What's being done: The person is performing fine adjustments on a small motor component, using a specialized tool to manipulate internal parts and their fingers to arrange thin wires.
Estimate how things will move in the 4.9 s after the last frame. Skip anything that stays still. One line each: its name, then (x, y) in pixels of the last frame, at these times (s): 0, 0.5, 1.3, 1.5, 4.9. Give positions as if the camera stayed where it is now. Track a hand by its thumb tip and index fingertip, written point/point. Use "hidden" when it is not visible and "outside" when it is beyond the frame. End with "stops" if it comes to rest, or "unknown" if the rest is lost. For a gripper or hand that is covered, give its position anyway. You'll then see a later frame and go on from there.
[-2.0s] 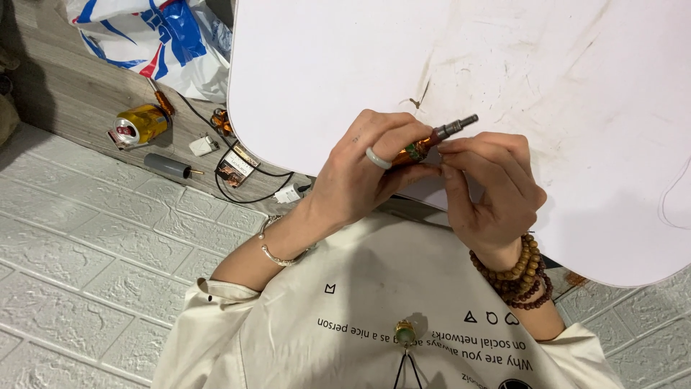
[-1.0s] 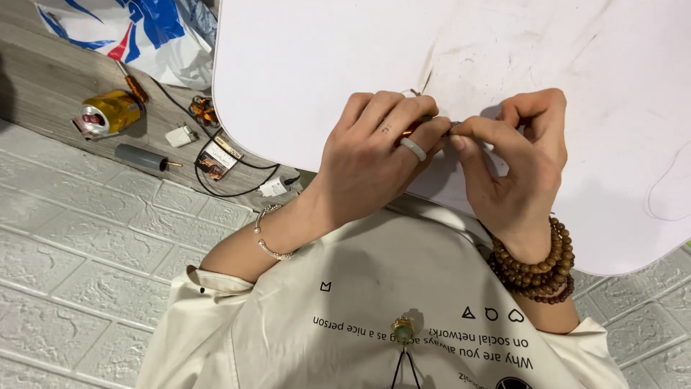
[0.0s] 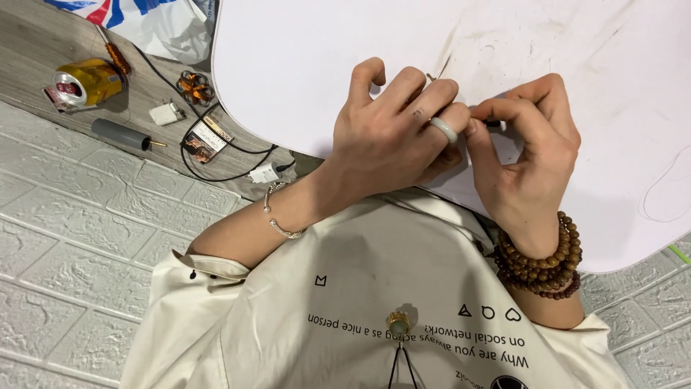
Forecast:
copper-wound motor rotor with metal shaft: (445, 128) (449, 131) (449, 137) (436, 144) hidden
left hand: (458, 115)/(455, 107) (458, 120)/(456, 102) (450, 122)/(447, 116) (438, 127)/(436, 120) unknown
right hand: (470, 122)/(474, 116) (470, 126)/(473, 123) (474, 119)/(478, 120) (501, 102)/(510, 99) unknown

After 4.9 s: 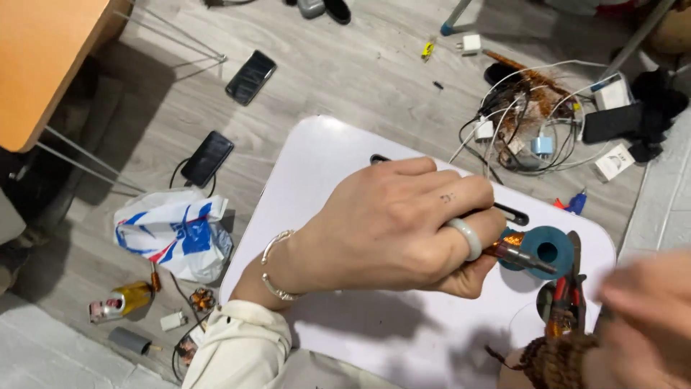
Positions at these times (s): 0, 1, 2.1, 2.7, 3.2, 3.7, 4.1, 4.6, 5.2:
copper-wound motor rotor with metal shaft: (492, 247) (479, 246) (470, 250) (472, 245) (459, 236) (496, 234) (509, 234) (504, 230) (494, 226)
left hand: (490, 238)/(481, 215) (485, 241)/(484, 205) (467, 239)/(464, 216) (467, 235)/(469, 203) (483, 255)/(489, 244) (503, 242)/(521, 220) (516, 239)/(530, 224) (505, 236)/(525, 220) (497, 240)/(522, 217)
right hand: (608, 328)/(614, 295) (519, 262)/(533, 239) (479, 269)/(494, 235) (483, 259)/(489, 232) (484, 275)/(496, 242) (533, 258)/(550, 246) (531, 258)/(556, 253) (500, 261)/(541, 253) (521, 252)/(566, 240)

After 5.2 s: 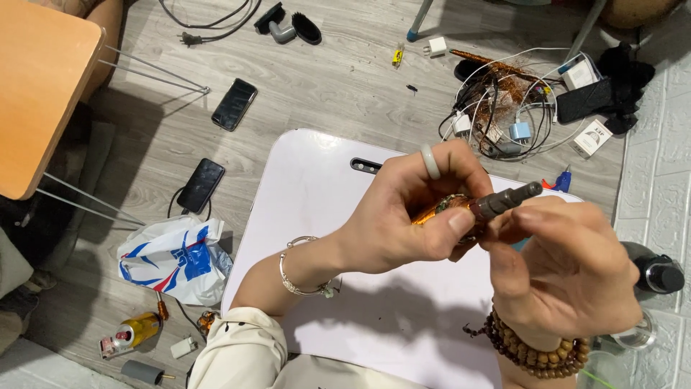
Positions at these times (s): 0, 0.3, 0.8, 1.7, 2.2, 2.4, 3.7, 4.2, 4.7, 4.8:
copper-wound motor rotor with metal shaft: (458, 214) (461, 215) (461, 224) (421, 208) (439, 200) (447, 195) (433, 237) (464, 223) (461, 219) (460, 218)
left hand: (462, 226)/(481, 203) (471, 237)/(480, 209) (480, 251)/(486, 215) (420, 196)/(440, 185) (442, 186)/(456, 175) (450, 195)/(460, 182) (442, 247)/(465, 199) (457, 239)/(471, 184) (457, 204)/(463, 164) (456, 204)/(461, 161)
right hand: (494, 238)/(531, 221) (495, 227)/(532, 213) (485, 247)/(522, 213) (512, 224)/(521, 207) (485, 207)/(513, 195) (472, 212)/(495, 205) (524, 243)/(531, 226) (463, 237)/(489, 196) (456, 226)/(481, 194) (457, 227)/(481, 196)

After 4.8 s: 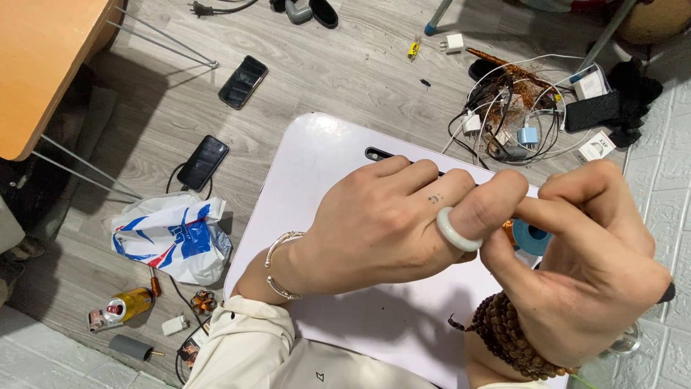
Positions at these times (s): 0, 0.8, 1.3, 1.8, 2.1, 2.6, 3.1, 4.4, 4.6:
copper-wound motor rotor with metal shaft: (494, 223) (491, 216) (507, 227) (510, 234) (496, 226) (475, 215) (482, 210) (481, 219) (487, 222)
left hand: (494, 208)/(512, 165) (488, 221)/(503, 170) (483, 216)/(508, 191) (484, 213)/(481, 214) (485, 210)/(485, 208) (473, 203)/(486, 197) (482, 212)/(493, 202) (481, 230)/(499, 211) (478, 231)/(499, 206)
right hand: (484, 232)/(514, 202) (500, 232)/(517, 197) (490, 231)/(506, 225) (486, 229)/(488, 217) (494, 214)/(490, 212) (497, 250)/(500, 211) (492, 250)/(500, 220) (507, 241)/(519, 206) (508, 241)/(522, 209)

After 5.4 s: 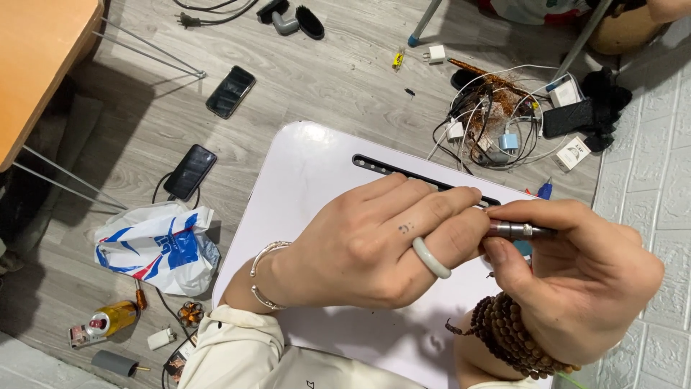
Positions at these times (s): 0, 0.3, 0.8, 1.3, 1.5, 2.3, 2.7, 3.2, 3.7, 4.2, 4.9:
copper-wound motor rotor with metal shaft: (480, 226) (478, 224) (478, 223) (479, 223) (478, 223) (477, 221) (475, 222) (458, 226) (456, 238) (448, 234) (453, 222)
left hand: (469, 234)/(480, 213) (471, 229)/(477, 213) (471, 232)/(489, 216) (469, 229)/(485, 209) (469, 233)/(479, 212) (465, 230)/(482, 207) (463, 218)/(470, 209) (449, 223)/(453, 211) (453, 237)/(457, 225) (456, 242)/(448, 222) (439, 223)/(451, 204)
right hand: (487, 244)/(505, 210) (487, 242)/(505, 207) (486, 245)/(505, 207) (484, 242)/(505, 206) (484, 243)/(506, 207) (481, 241)/(503, 203) (485, 238)/(496, 210) (467, 237)/(486, 215) (479, 251)/(488, 218) (479, 249)/(484, 221) (462, 244)/(478, 210)

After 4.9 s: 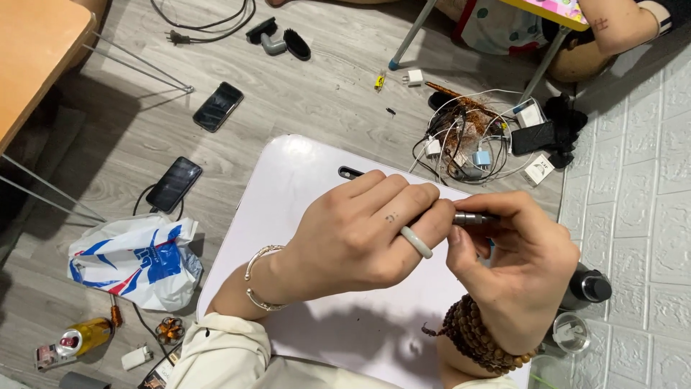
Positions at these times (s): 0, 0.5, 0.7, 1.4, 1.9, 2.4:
copper-wound motor rotor with metal shaft: (443, 216) (430, 212) (427, 214) (426, 226) (428, 133) (435, 181)
left hand: (432, 214)/(443, 196) (430, 216)/(442, 207) (427, 218)/(438, 210) (435, 234)/(428, 222) (447, 143)/(440, 128) (448, 192)/(454, 175)
right hand: (450, 239)/(464, 207) (445, 234)/(458, 210) (442, 236)/(456, 216) (476, 232)/(496, 192) (363, 249)/(383, 243) (488, 222)/(510, 210)

